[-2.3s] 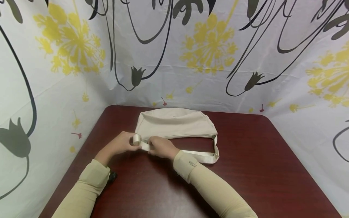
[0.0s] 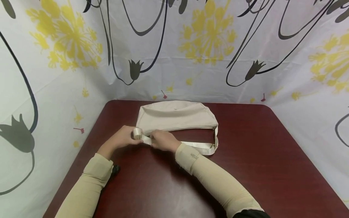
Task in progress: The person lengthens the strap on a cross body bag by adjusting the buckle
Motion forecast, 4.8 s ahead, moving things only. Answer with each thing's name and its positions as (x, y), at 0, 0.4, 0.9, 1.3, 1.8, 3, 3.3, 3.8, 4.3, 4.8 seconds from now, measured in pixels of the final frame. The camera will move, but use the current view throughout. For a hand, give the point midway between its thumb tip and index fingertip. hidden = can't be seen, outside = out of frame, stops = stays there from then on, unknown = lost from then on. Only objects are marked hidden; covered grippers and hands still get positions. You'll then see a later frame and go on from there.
left hand: (145, 139) (146, 139) (146, 139) (145, 140) (145, 141) (142, 140) (141, 140) (140, 142) (150, 140) (160, 143)
right hand: (154, 143) (155, 144) (156, 144) (152, 143) (153, 145) (168, 145) (173, 144) (178, 143) (173, 144) (170, 144)

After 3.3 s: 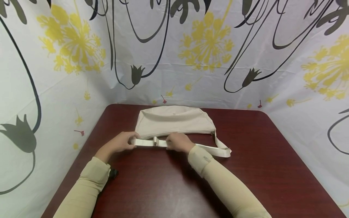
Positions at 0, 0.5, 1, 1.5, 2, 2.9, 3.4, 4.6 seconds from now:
left hand: (140, 143) (139, 144) (150, 142) (160, 146) stops
right hand: (172, 147) (177, 146) (172, 146) (169, 147) (166, 144) (163, 144) stops

